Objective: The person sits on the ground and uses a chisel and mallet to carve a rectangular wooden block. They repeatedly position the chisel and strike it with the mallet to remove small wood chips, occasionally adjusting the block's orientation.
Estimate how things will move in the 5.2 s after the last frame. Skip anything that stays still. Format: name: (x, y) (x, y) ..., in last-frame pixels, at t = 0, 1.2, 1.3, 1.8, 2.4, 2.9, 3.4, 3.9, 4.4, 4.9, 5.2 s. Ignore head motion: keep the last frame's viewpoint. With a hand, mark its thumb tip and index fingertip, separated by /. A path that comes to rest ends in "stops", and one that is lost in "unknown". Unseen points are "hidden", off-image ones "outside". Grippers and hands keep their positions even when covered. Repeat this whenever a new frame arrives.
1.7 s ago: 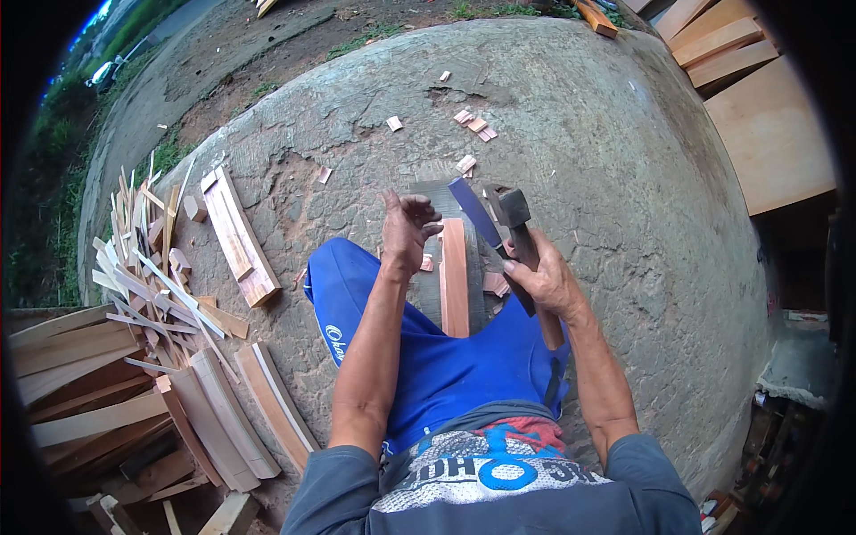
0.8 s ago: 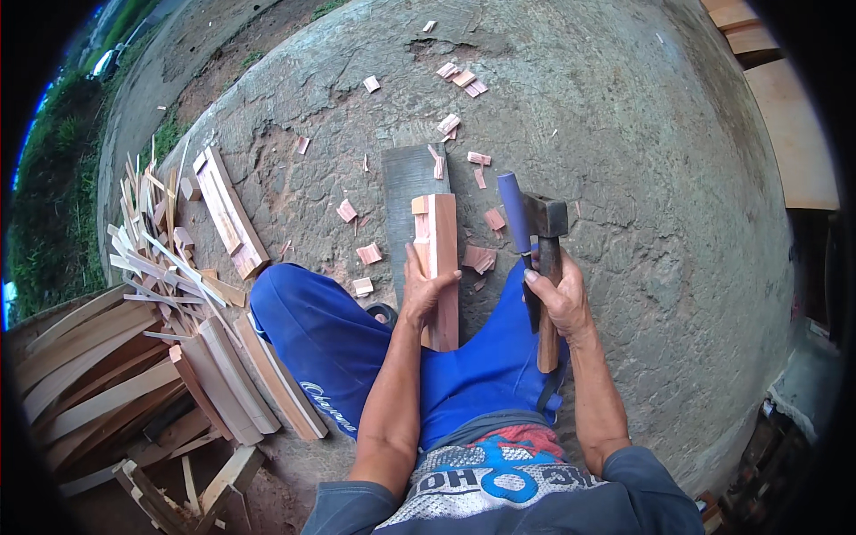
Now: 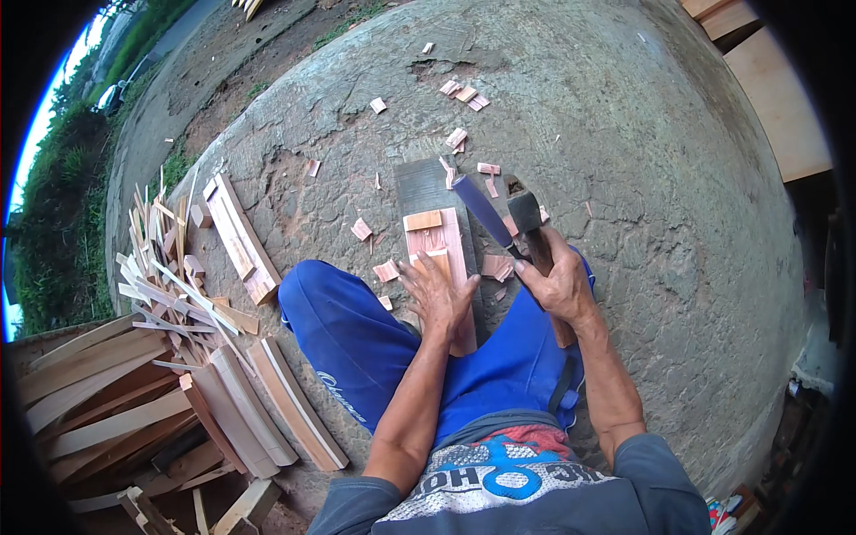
hatchet with wooden handle: (538, 249) (533, 318) (529, 325) (461, 394) (451, 346) (463, 378) (471, 388) (461, 341) (453, 364) (467, 387) (556, 332)
blue-handled chisel: (490, 221) (433, 303) (431, 304) (436, 296) (435, 263) (402, 286) (441, 299) (447, 259) (449, 259) (405, 281) (379, 182)
notched wooden block: (443, 278) (433, 299) stops
left hand: (473, 278)/(417, 253) (446, 295)/(452, 288) (446, 295)/(451, 289) (453, 293)/(452, 285) (441, 286)/(441, 274) (415, 279)/(418, 269) (454, 292)/(456, 284) (456, 288)/(457, 273) (452, 281)/(455, 266) (419, 253)/(421, 245) (396, 162)/(388, 155)
right hand: (521, 264)/(529, 232) (504, 346)/(513, 305) (504, 348)/(517, 309) (481, 390)/(465, 384) (480, 350)/(476, 346) (497, 380)/(493, 379) (505, 389)/(502, 388) (494, 338)/(496, 337) (488, 359)/(488, 353) (499, 388)/(495, 379) (539, 346)/(550, 321)

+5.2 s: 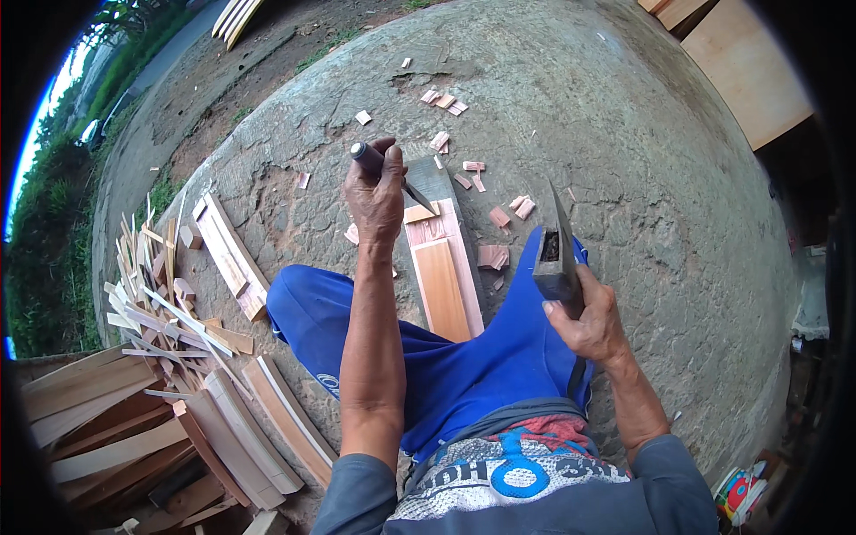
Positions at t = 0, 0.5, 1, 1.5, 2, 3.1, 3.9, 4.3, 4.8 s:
hatchet with wooden handle: (564, 289) (552, 287) (534, 276) (586, 139) (499, 201) (526, 195) (461, 176) (504, 201) (499, 192)
blue-handled chisel: (379, 167) (391, 179) (399, 185) (416, 181) (403, 179) (421, 178) (420, 176) (419, 175) (455, 169)
left hand: (394, 145)/(385, 143) (414, 156)/(414, 181) (423, 162)/(422, 183) (436, 166)/(431, 176) (427, 160)/(426, 186) (444, 160)/(439, 188) (455, 164)/(451, 168) (445, 169)/(438, 167) (424, 153)/(431, 138)
right hand: (551, 306)/(557, 279) (532, 303)/(542, 282) (523, 299)/(530, 270) (524, 150)/(564, 77) (503, 231)/(503, 199) (523, 222)/(527, 188) (504, 193)/(483, 164) (509, 228)/(507, 196) (477, 214)/(477, 181)

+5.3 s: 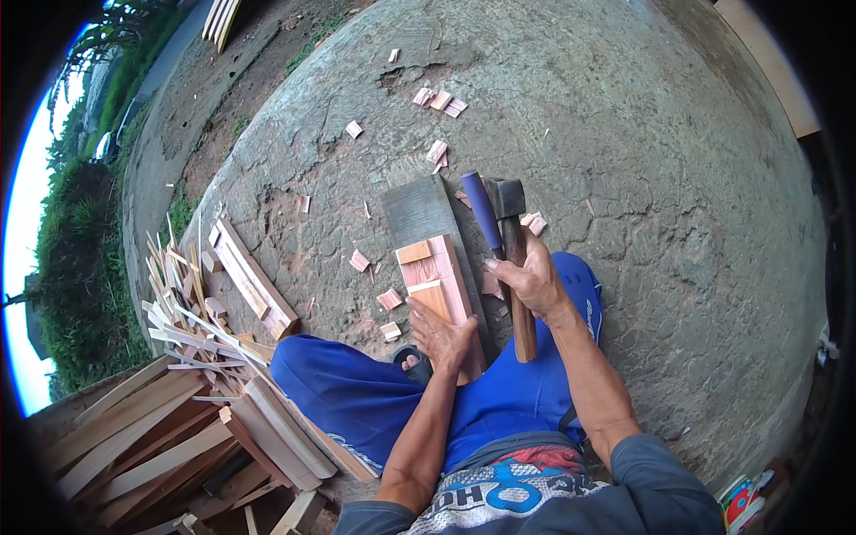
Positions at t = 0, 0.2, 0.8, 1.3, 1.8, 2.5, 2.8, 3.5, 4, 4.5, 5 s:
hatchet with wooden handle: (514, 243) (525, 239) (534, 222) (486, 234) (431, 261) (494, 331) (501, 326) (471, 314) (351, 279) (351, 256) (377, 249)
blue-handled chisel: (487, 225) (498, 221) (508, 205) (448, 221) (342, 259) (364, 247) (362, 238) (360, 230) (355, 236) hidden hidden
notched wooden block: (440, 305) (442, 308) (434, 316) (452, 288) (376, 347) stops
left hand: (476, 319)/(405, 302) (466, 325)/(414, 297) (451, 320)/(411, 297) (470, 303)/(427, 285) (349, 250)/(347, 231) (381, 223)/(388, 252) (375, 212)/(386, 242) (372, 208)/(382, 237) (373, 212)/(379, 236) (401, 216)/(399, 201) (409, 213)/(400, 199)
right hand: (492, 262)/(496, 241) (505, 257)/(508, 236) (514, 234)/(518, 220) (463, 252)/(474, 225) (410, 289)/(416, 256) (466, 353)/(477, 323) (473, 346)/(485, 315) (449, 337)/(453, 296) (374, 312)/(344, 259) (392, 270)/(364, 251) (419, 256)/(396, 237)

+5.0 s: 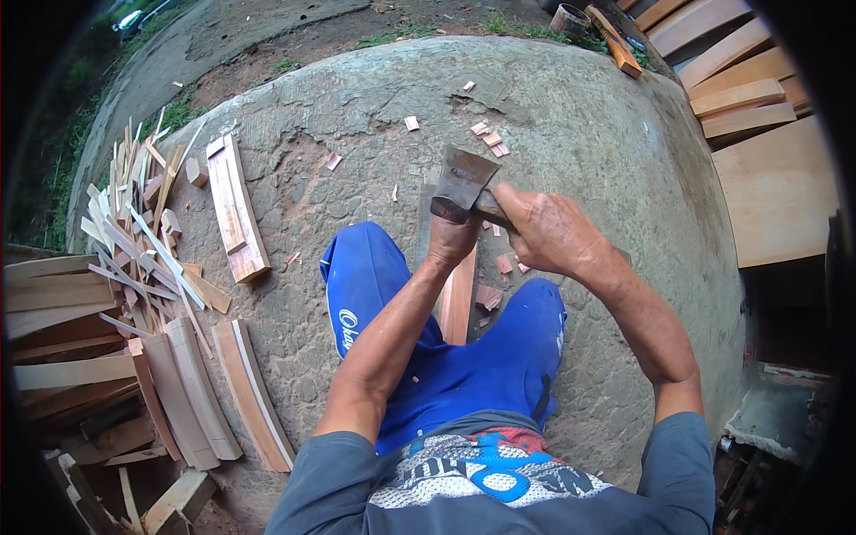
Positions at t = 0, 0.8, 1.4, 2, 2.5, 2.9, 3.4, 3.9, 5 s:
hatchet with wooden handle: (486, 203) (507, 212) (493, 209) (512, 203) (498, 206) (486, 207) (519, 216) (516, 233) (568, 307)
blue-handled chisel: hidden (448, 203) (435, 205) (421, 208) (437, 213) (429, 205) (420, 196) (463, 207) (553, 294)
notched wooden block: (457, 284) (457, 284) (457, 284) (457, 284) (457, 284) (457, 284) (457, 284) (457, 284) (444, 247)
left hand: (483, 197)/(483, 184) (477, 200)/(475, 209) (491, 216)/(488, 203) (445, 193)/(437, 221) (482, 199)/(482, 198) (491, 211)/(488, 199) (443, 180)/(429, 208) (477, 188)/(484, 203) (461, 275)/(435, 226)
right hand: (517, 221)/(512, 200) (523, 242)/(521, 213) (510, 238)/(515, 211) (522, 235)/(524, 207) (505, 235)/(507, 203) (518, 231)/(515, 209) (522, 242)/(524, 211) (499, 252)/(498, 217) (558, 319)/(570, 309)

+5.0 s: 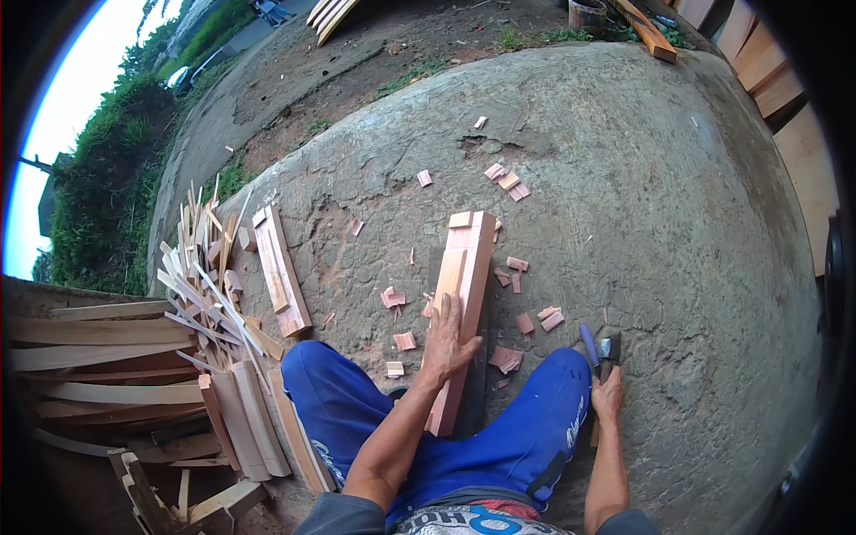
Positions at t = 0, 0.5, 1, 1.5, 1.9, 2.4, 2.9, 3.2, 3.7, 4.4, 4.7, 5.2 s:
hatchet with wooden handle: (607, 365) (603, 361) (621, 352) hidden hidden hidden hidden hidden hidden hidden (619, 362) (608, 368)
blue-handled chisel: (591, 350) (589, 349) (605, 331) hidden hidden hidden hidden hidden hidden hidden hidden (593, 345)
notched wooden block: (459, 314) (464, 319) (301, 264) (246, 286) (271, 270) stops
reddish wooden block with saw cuts: (218, 423) (218, 423) (218, 423) (218, 423) (218, 423) (218, 423) (220, 428) (219, 423) (265, 434) (280, 431) (281, 433) (211, 277)
left hand: (475, 343)/(445, 296) (480, 370)/(445, 320) (324, 245)/(324, 224) (273, 278)/(248, 275) (334, 397)/(310, 387) (250, 423)/(255, 423) (208, 394)/(221, 390) (222, 417)/(227, 412) (317, 440)/(319, 442) (295, 429)/(274, 437) (277, 423)/(270, 423) (222, 287)/(208, 270)
right hand: (595, 379)/(610, 367) (595, 378)/(606, 368) (618, 362)/(617, 357) unknown

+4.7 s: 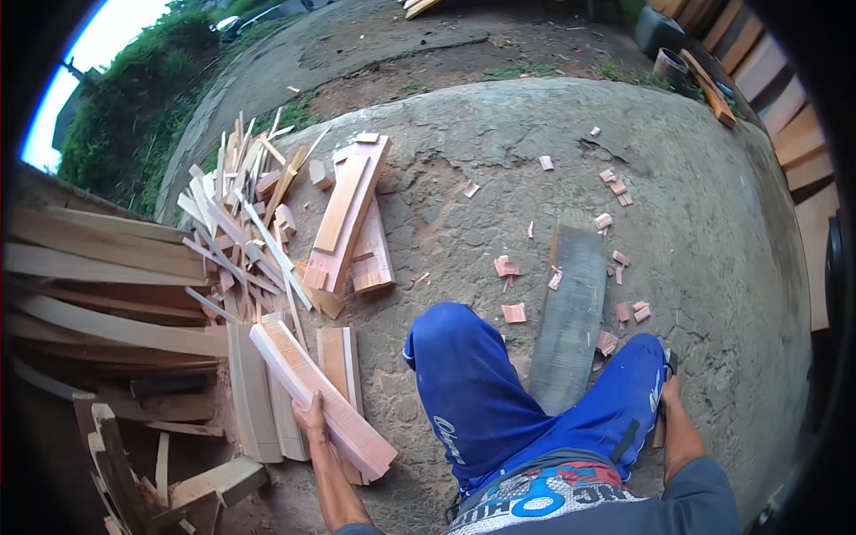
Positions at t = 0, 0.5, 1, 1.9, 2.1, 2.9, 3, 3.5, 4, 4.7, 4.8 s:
hatchet with wooden handle: (670, 372) (663, 375) (651, 386) (643, 392) (645, 389) (643, 384) (643, 384) (643, 385) (645, 383) (666, 305) (662, 301)
blue-handled chisel: hidden (654, 352) (642, 368) (631, 372) (632, 369) (630, 364) (630, 364) (630, 364) (633, 362) (649, 266) (643, 264)
reddish wooden block with saw cuts: (321, 401) (374, 159) (605, 218) (587, 334) (566, 340) (534, 347) (536, 347) (561, 347) (559, 351) (614, 336) (614, 336)
left hand: (318, 388)/(305, 386) (376, 181)/(348, 158) (600, 228)/(584, 202) (592, 373)/(581, 320) (575, 378)/(560, 328) (548, 366)/(506, 344) (549, 363)/(508, 337) (574, 368)/(541, 344) (564, 357)/(543, 325) (610, 293)/(598, 275) (621, 276)/(617, 263)
right hand: (656, 375)/(660, 378) (652, 391)/(659, 386) (636, 400)/(645, 397) (632, 404)/(634, 406) (629, 405)/(638, 401) (628, 403)/(637, 399) (628, 402)/(637, 399) (629, 405)/(637, 399) (630, 402)/(637, 397) (657, 317)/(666, 310) (650, 315)/(659, 306)

